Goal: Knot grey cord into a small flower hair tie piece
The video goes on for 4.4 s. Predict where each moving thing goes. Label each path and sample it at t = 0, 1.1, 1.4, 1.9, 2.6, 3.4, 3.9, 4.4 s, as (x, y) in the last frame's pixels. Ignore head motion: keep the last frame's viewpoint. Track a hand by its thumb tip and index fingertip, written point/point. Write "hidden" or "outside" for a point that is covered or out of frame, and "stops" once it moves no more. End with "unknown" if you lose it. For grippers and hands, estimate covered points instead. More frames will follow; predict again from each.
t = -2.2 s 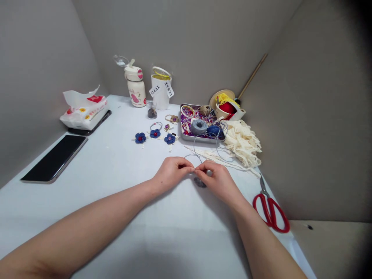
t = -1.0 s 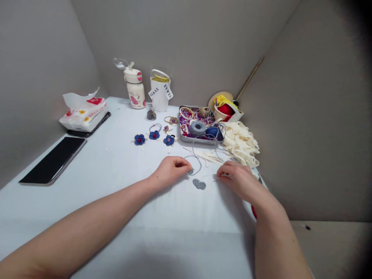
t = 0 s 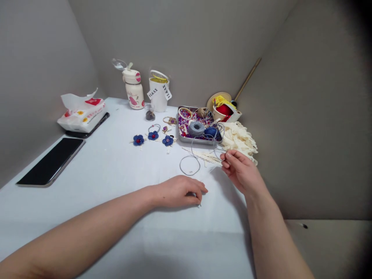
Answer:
needle with thin pale thread: (224, 157) (227, 160) (215, 158) (198, 165) (196, 167) hidden hidden (201, 172)
left hand: (199, 202)/(201, 208) (198, 201)/(201, 207) (198, 173)/(198, 175) (194, 167)/(192, 168) (194, 167)/(193, 169) (195, 168)/(193, 170) (194, 168)/(194, 171) (194, 172)/(194, 176)
right hand: (226, 154)/(227, 157) (226, 152)/(229, 154) (218, 158)/(216, 157) (203, 164)/(201, 167) (201, 167)/(199, 170) (197, 169)/(196, 165) (195, 172)/(192, 172) (213, 164)/(211, 168)

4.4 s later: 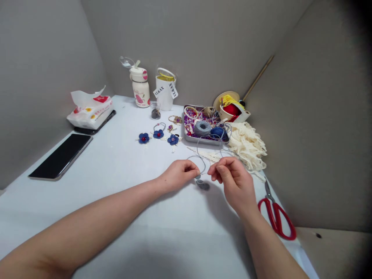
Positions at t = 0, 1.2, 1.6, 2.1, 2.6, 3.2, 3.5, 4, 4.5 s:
grey knotted cord flower piece: (202, 184) (202, 177) (200, 168) (198, 163) (198, 163) (198, 166) (199, 174) stops
needle with thin pale thread: (208, 173) hidden hidden (198, 181) (199, 181) (207, 163) (209, 162) (206, 169) (207, 158)
left hand: (200, 173)/(200, 176) (198, 174)/(200, 177) (196, 167)/(198, 169) (198, 160)/(195, 162) (197, 159)/(194, 161) (195, 163)/(193, 165) (198, 169)/(197, 172) stops
right hand: (220, 165)/(218, 169) (207, 171)/(206, 169) (202, 168)/(206, 175) (200, 164)/(201, 170) (201, 164)/(201, 169) (210, 165)/(210, 168) (211, 165)/(211, 167) (210, 169)/(209, 171) (216, 166)/(209, 162)

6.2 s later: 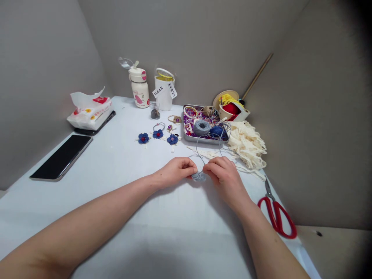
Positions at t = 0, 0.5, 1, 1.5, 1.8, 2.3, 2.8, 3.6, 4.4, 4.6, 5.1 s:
grey knotted cord flower piece: (199, 177) (200, 177) (200, 177) (202, 176) (200, 173) (197, 168) (195, 163) (195, 164) (198, 179) stops
left hand: (198, 172)/(198, 174) (198, 172)/(198, 173) (199, 171)/(198, 173) (199, 170)/(198, 173) (197, 170)/(198, 173) (195, 164)/(195, 166) (193, 159)/(192, 161) (192, 160)/(191, 163) (196, 173)/(197, 175) (195, 173)/(198, 177) (195, 173)/(199, 164)
right hand: (207, 168)/(204, 173) (206, 169)/(204, 174) (209, 171)/(203, 165) (199, 174)/(197, 172) (198, 174)/(194, 176) (197, 182)/(193, 182) (193, 197)/(178, 192) (221, 197)/(205, 194) (199, 174)/(200, 178) (200, 175)/(200, 179) (201, 176)/(200, 180)

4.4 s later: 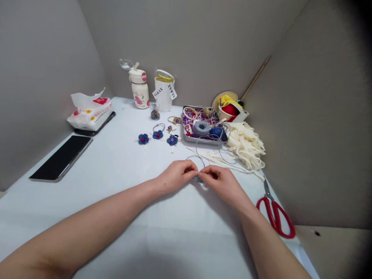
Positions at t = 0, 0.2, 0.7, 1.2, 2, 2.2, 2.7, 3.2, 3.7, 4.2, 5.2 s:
grey knotted cord flower piece: (198, 179) (198, 180) (196, 180) (200, 170) (193, 166) (194, 167) (199, 171) (199, 170) (193, 164) (193, 164) (199, 175)
left hand: (195, 173)/(197, 176) (195, 174)/(198, 177) (195, 173)/(199, 164) (202, 166)/(200, 167) (195, 162)/(194, 164) (197, 163)/(196, 166) (201, 174)/(202, 173) (203, 172)/(201, 171) (195, 160)/(194, 163) (196, 160)/(194, 163) (201, 174)/(201, 174)
right hand: (199, 174)/(199, 178) (200, 175)/(200, 179) (200, 176)/(200, 180) (202, 167)/(202, 171) (231, 156)/(224, 156) (227, 156)/(222, 157) (202, 169)/(203, 173) (203, 166)/(204, 172) (226, 158)/(221, 153) (221, 158)/(216, 156) (202, 169)/(203, 174)

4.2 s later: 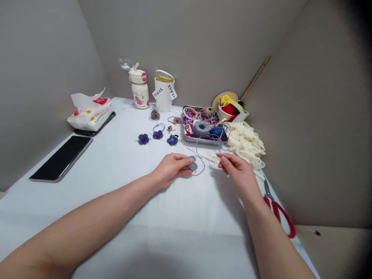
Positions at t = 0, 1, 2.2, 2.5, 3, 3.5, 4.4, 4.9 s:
grey knotted cord flower piece: (193, 164) (199, 175) (192, 164) (194, 164) stops
needle with thin pale thread: (216, 156) hidden (197, 171) (195, 172) (195, 172) (195, 172) hidden hidden
left hand: (196, 160)/(194, 162) (201, 174)/(201, 174) (193, 159)/(194, 160) (194, 160)/(194, 161) (193, 160)/(194, 158) (195, 161)/(195, 160) (197, 162)/(197, 161) (199, 163)/(198, 161)
right hand: (221, 158)/(216, 156) (202, 169)/(203, 174) (203, 170)/(198, 172) (199, 172)/(197, 174) (199, 172)/(199, 176) stops

